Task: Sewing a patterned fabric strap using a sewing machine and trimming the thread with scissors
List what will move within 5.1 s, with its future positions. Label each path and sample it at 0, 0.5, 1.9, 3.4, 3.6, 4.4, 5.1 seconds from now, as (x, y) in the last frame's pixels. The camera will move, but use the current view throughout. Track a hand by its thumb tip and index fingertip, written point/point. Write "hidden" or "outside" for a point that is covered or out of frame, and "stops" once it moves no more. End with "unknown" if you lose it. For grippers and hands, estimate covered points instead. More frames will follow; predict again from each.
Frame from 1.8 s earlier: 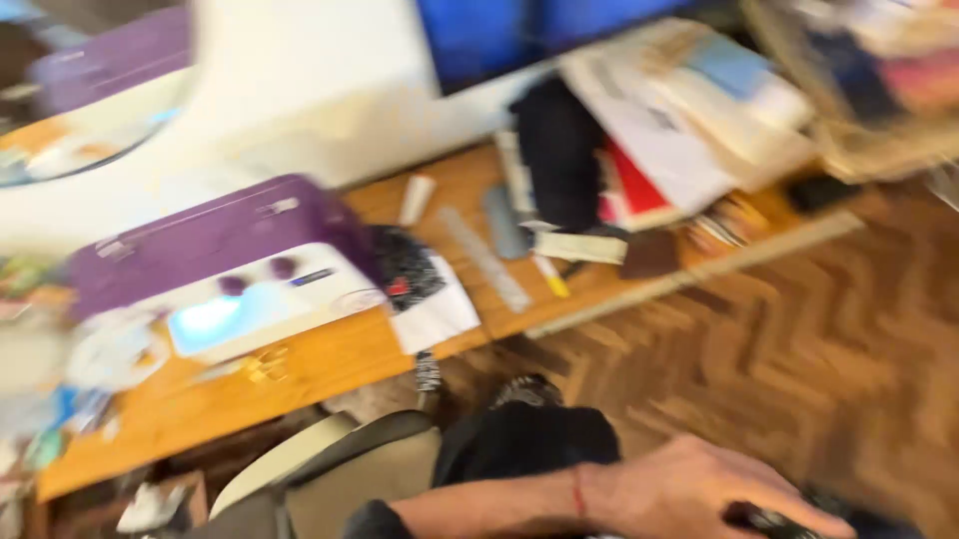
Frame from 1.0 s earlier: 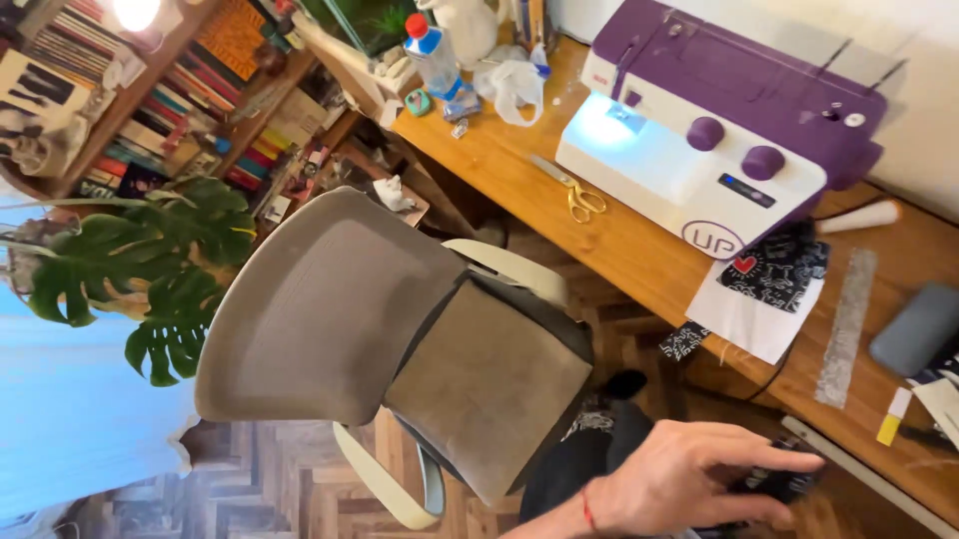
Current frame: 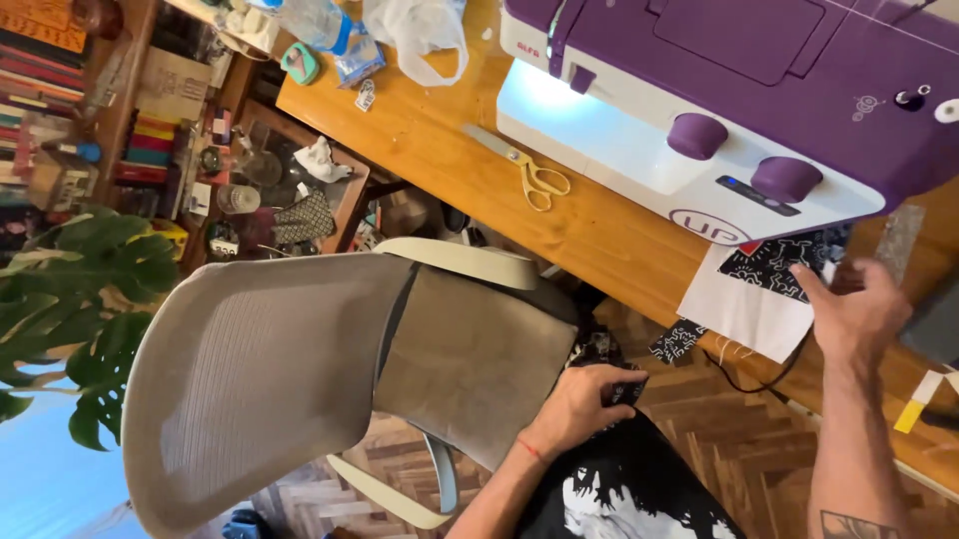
folded black patterned fabric strap: (622, 389) (628, 378) outside outside outside outside outside
heart-print fabric piece with white panel: (764, 284) outside (820, 270) stops
grey office chair: (382, 359) (382, 359) (382, 359) (426, 379) (430, 391) (429, 254) (429, 254)
left hand: (634, 413)/(644, 372) (638, 402)/(652, 363) outside outside outside outside outside
right hand: (802, 264)/(836, 268) outside outside/(698, 531) (483, 509)/(484, 488) (485, 531)/(481, 497) outside outside

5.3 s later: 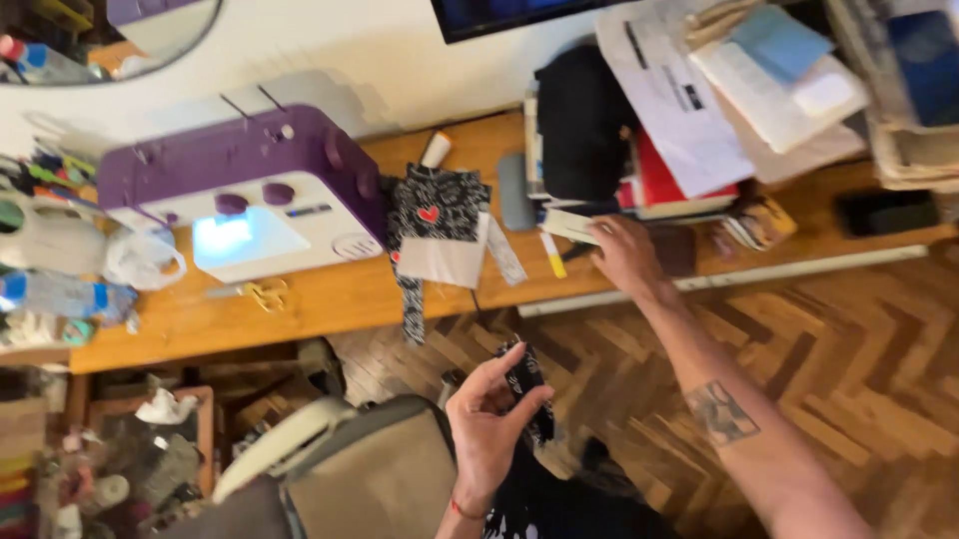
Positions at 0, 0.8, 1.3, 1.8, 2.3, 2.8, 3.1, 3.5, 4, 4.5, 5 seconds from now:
folded black patterned fabric strap: (529, 389) (504, 311) (467, 374) (367, 438) (308, 450) (245, 461) (227, 461) (244, 418) (282, 329) (238, 311) (236, 313)
cream Serra ruler: (577, 228) (541, 338) (483, 405) (363, 491) (288, 502) (234, 504) (208, 505) (404, 343) (455, 236) (455, 236) hidden
left hand: (550, 389)/(519, 344) (502, 330)/(507, 291) (458, 395)/(454, 347) (371, 452)/(351, 422) (310, 470)/(285, 430) (257, 478)/(214, 454) (240, 475)/(193, 457) (254, 420)/(233, 377) (287, 327)/(285, 320) (235, 301)/(229, 298) (210, 291)/(204, 293)
right hand: (601, 248)/(588, 227) (559, 353)/(559, 326) (499, 417)/(499, 388) (394, 493)/(388, 467) (329, 495)/(317, 470) (284, 489)/(264, 466) (264, 485)/(238, 465) (443, 349)/(452, 329) (495, 234)/(503, 230) (250, 324)/(255, 306) (257, 310)/(261, 306)

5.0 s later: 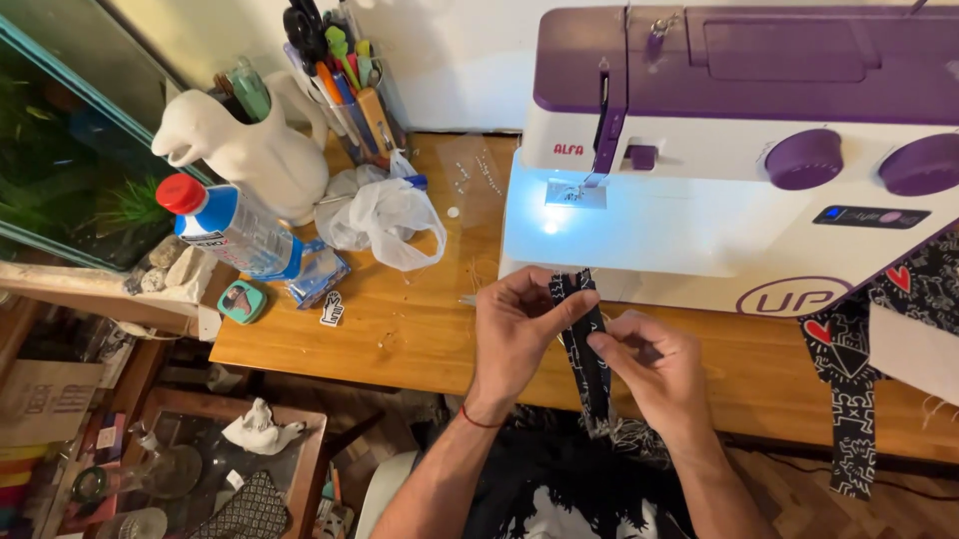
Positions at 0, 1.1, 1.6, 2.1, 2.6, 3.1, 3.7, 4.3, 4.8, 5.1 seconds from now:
folded black patterned fabric strap: (586, 347) (555, 281) (554, 263) (551, 266) (548, 277) (554, 272) (553, 274) (555, 272) (561, 279) (560, 280)
left hand: (593, 300)/(574, 300) (561, 229)/(534, 184) (550, 220)/(540, 215) (534, 235)/(539, 240) (530, 249)/(559, 238) (539, 230)/(554, 231) (531, 206)/(538, 180) (496, 181)/(518, 171) (560, 231)/(541, 241) (560, 235)/(539, 244)
right hand: (595, 349)/(596, 342) (557, 281)/(572, 257) (554, 269)/(577, 261) (550, 275)/(572, 261) (554, 283)/(575, 269) (541, 315)/(584, 279) (533, 326)/(579, 264) (529, 321)/(577, 255) (534, 319)/(584, 263) (540, 325)/(587, 263)

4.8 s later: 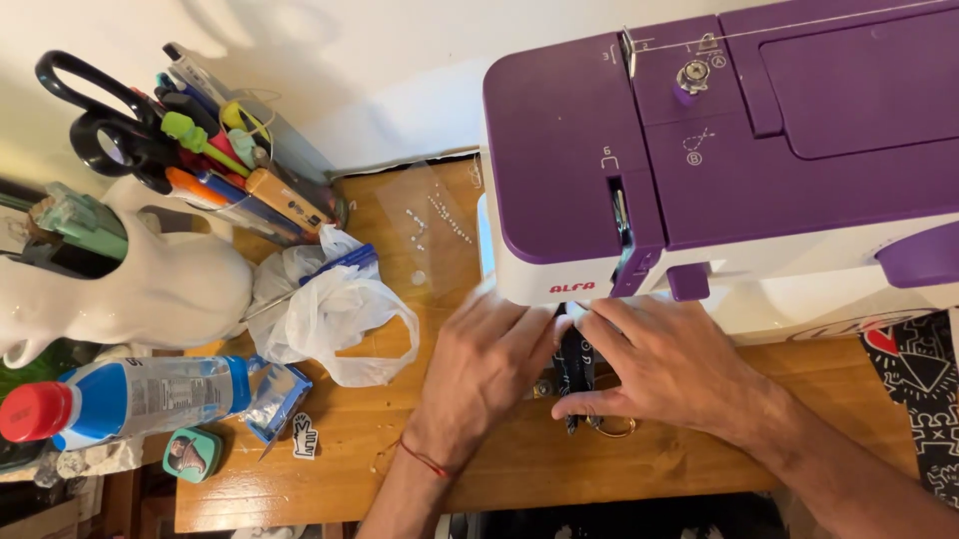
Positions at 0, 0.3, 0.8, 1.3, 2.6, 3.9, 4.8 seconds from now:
folded black patterned fabric strap: (575, 367) (575, 365) (571, 360) (572, 351) (571, 354) (568, 349) (570, 343)
left hand: (565, 317)/(541, 330) (564, 316)/(539, 328) (565, 312)/(533, 322) (431, 110)/(508, 90) (531, 282)/(522, 272) (561, 308)/(518, 305) (554, 295)/(525, 292)
right hand: (552, 415)/(596, 326) (561, 421)/(599, 321) (558, 422)/(603, 322) (558, 420)/(612, 326) (551, 422)/(606, 324) (544, 414)/(589, 310) (534, 406)/(605, 310)

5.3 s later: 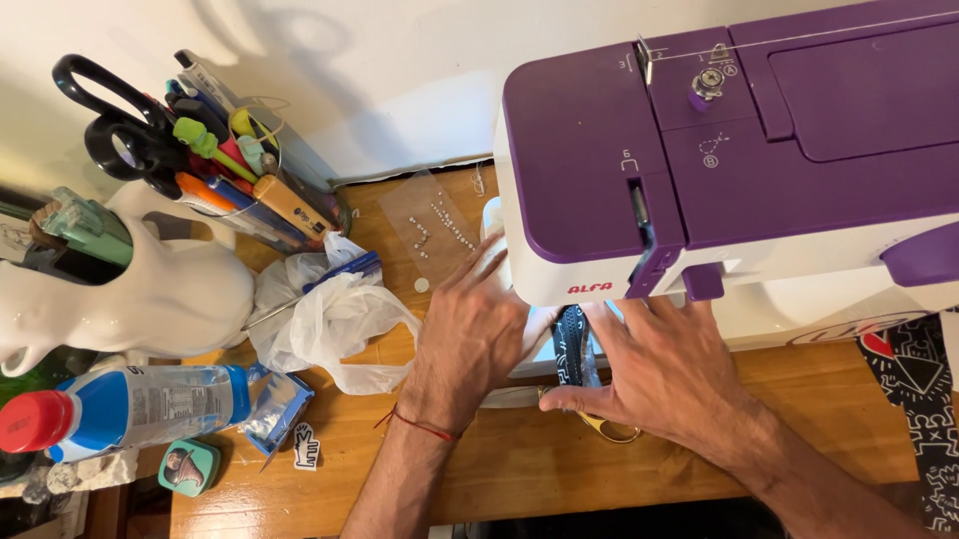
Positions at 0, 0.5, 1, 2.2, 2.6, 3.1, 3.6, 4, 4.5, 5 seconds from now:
folded black patterned fabric strap: (571, 347) (584, 361) (584, 351) (576, 371) stops
left hand: (563, 301)/(545, 274) (624, 394)/(586, 343) (611, 420)/(599, 357) (554, 353)/(573, 325) (549, 353)/(574, 329) (535, 343)/(576, 316) (522, 336)/(567, 319) (530, 341)/(569, 325) (578, 356)/(564, 329) (572, 352)/(572, 325)
right hand: (545, 409)/(603, 311) (627, 340)/(592, 311) (614, 344)/(590, 322) (613, 369)/(588, 354) (603, 371)/(591, 363) (592, 371)/(587, 372) (584, 372)/(585, 370) (576, 383)/(583, 383) (596, 378)/(608, 396) (590, 368)/(595, 367)

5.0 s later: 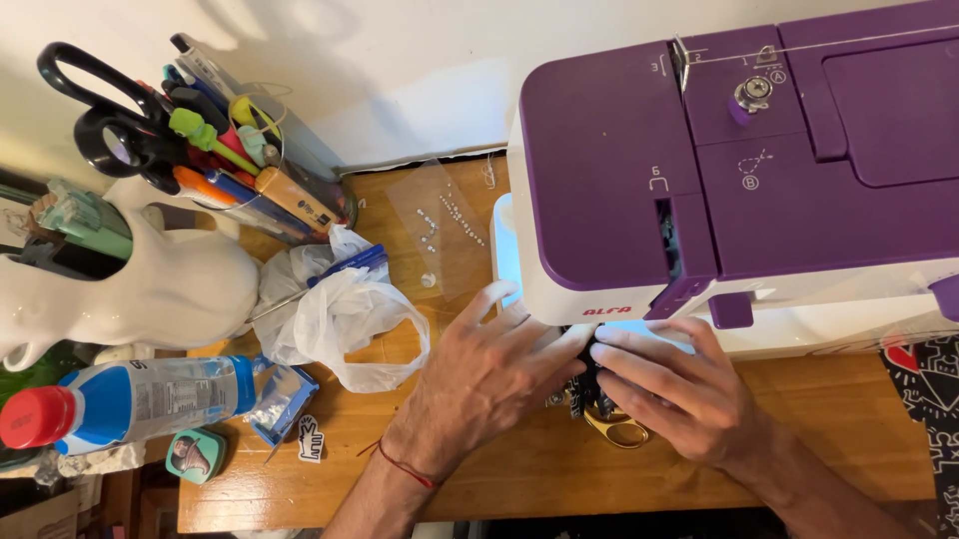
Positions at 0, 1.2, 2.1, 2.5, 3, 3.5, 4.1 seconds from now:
folded black patterned fabric strap: (586, 377) (589, 382) (582, 360) (581, 360) (581, 359) stops
left hand: (583, 362)/(584, 333) (543, 345)/(579, 345) (588, 381)/(593, 313) (584, 388)/(600, 295) (585, 388)/(589, 292) (580, 376)/(592, 282) (570, 338)/(580, 272)
right hand: (601, 378)/(606, 378) (619, 389)/(608, 379) (606, 392)/(609, 376) (608, 403)/(606, 366) (602, 403)/(607, 360) (596, 397)/(608, 355) (591, 391)/(610, 349)

